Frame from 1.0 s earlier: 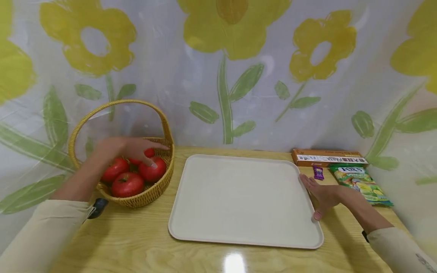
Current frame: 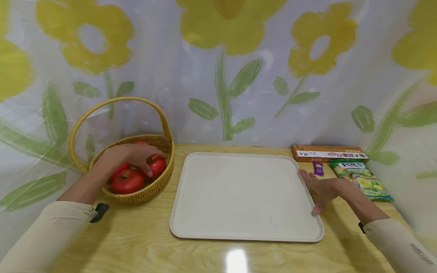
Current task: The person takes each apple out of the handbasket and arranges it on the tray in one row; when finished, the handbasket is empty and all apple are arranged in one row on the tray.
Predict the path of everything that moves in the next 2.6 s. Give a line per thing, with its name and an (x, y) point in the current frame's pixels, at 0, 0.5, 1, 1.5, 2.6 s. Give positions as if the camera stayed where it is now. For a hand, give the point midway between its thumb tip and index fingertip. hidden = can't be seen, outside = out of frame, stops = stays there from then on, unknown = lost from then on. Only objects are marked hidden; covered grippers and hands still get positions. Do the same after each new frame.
red apple: (154, 165) (155, 164) (157, 157) (163, 154) (247, 158)
left hand: (156, 166) (158, 164) (158, 155) (165, 153) (247, 158)

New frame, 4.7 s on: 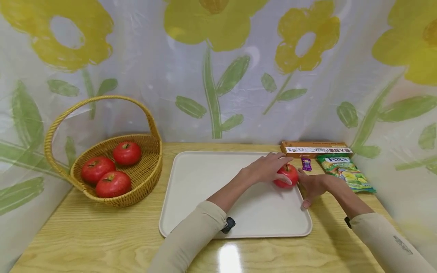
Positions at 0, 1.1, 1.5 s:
left hand: (284, 169) (236, 141) (211, 141)

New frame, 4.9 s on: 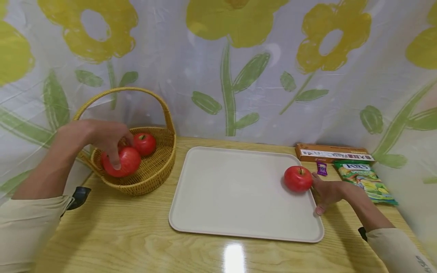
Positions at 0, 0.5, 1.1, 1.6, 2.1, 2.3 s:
red apple: (122, 162) (120, 159) (138, 153) (170, 152) (222, 159) (245, 168)
left hand: (123, 158) (122, 156) (142, 152) (171, 151) (221, 160) (242, 169)

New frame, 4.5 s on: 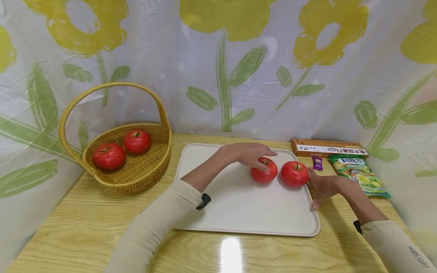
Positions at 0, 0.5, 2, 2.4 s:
left hand: (266, 163) (261, 159) (202, 126) (178, 125)

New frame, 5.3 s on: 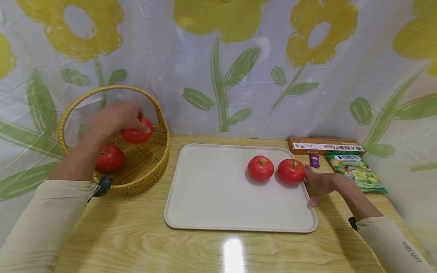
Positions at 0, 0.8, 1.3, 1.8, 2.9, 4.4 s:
red apple: (137, 130) (194, 141) (218, 156) (226, 167) stops
left hand: (142, 130) (195, 140) (220, 154) (229, 164) (231, 165) (185, 132)

